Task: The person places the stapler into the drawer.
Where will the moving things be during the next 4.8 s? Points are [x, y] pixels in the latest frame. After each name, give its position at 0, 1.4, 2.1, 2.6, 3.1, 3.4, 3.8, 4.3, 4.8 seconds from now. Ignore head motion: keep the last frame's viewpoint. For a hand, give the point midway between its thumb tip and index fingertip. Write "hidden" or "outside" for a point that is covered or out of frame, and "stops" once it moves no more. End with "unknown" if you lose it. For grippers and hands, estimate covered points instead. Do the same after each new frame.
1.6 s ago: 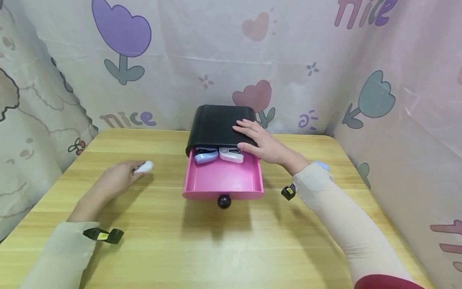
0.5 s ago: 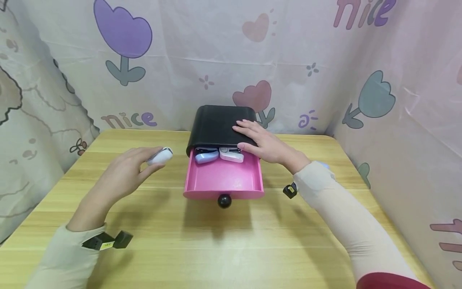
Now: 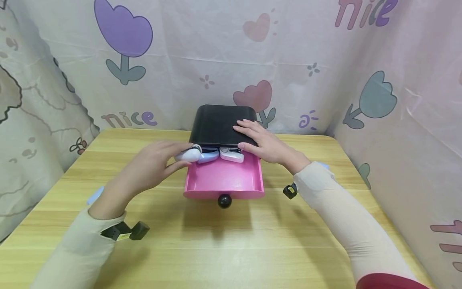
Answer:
white mini stapler: [190, 154] [247, 166] [247, 165] [249, 163] [247, 162] [243, 160] stops
left hand: [185, 157] [241, 168] [238, 166] [240, 170] [237, 171] [234, 173] [221, 169] [196, 167] [166, 168]

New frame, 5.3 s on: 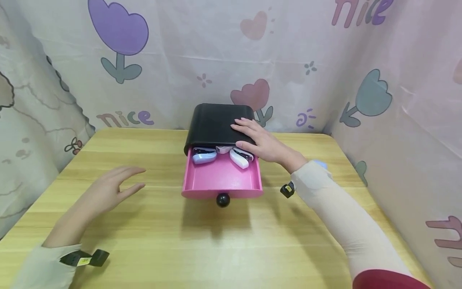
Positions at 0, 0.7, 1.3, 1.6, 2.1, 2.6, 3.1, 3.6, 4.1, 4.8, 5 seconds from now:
blue mini stapler: [97, 198] [97, 198] [97, 198] [96, 196] [99, 195] [102, 197] [110, 196] [114, 187] [127, 174] [157, 160] [164, 159]
left hand: [138, 180] [118, 187] [101, 191] [91, 191] [93, 195] [93, 194] [104, 197] [109, 187] [121, 176] [151, 165] [158, 165]

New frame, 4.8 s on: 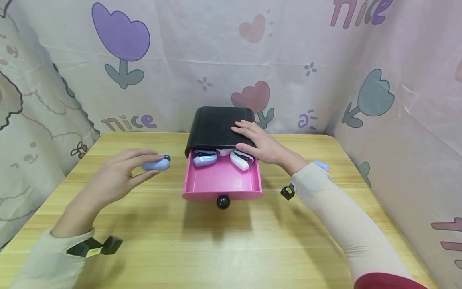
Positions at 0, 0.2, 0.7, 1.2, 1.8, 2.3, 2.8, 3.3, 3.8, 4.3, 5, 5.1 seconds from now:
blue mini stapler: [157, 163] [164, 162] [195, 162] [219, 167] [229, 167] stops
left hand: [152, 168] [159, 167] [190, 167] [216, 171] [222, 170] [222, 169] [217, 157] [209, 144] [213, 135] [209, 133] stops

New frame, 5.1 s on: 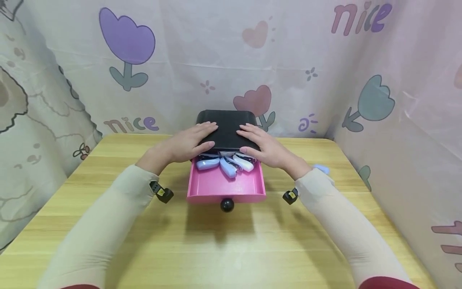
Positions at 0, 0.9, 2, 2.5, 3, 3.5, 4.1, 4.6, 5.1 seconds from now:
white mini stapler: hidden [306, 183] [306, 183] [307, 182] [307, 183] [303, 183] [298, 182] [292, 175] [279, 167]
right hand: [235, 141] [265, 150] [303, 170] [306, 178] [305, 181] [300, 183] [292, 182] [285, 177] [273, 169]

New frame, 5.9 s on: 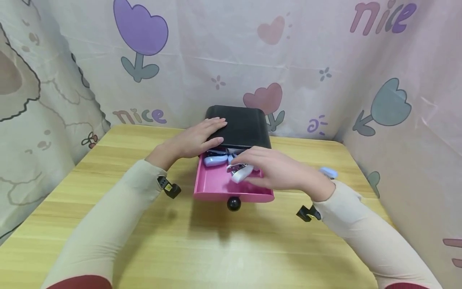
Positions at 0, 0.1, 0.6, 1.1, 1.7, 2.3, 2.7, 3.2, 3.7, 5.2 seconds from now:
white mini stapler: [240, 172] [235, 174] [223, 180] stops
right hand: [233, 176] [228, 176] [214, 183] [220, 176] [242, 175] [270, 172] [289, 169] [301, 169] [312, 169] [329, 171]

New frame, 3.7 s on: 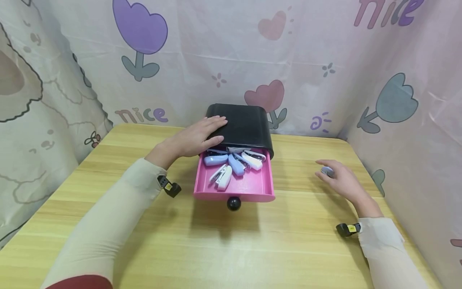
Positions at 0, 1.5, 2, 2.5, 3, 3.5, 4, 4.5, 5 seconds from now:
blue mini stapler: [327, 172] [331, 175] [330, 178] [332, 180] [328, 178] [326, 178] [316, 175] [303, 166] [286, 160]
right hand: [315, 167] [332, 169] [330, 172] [329, 174] [325, 178] [322, 180] [313, 179] [299, 170] [283, 165]

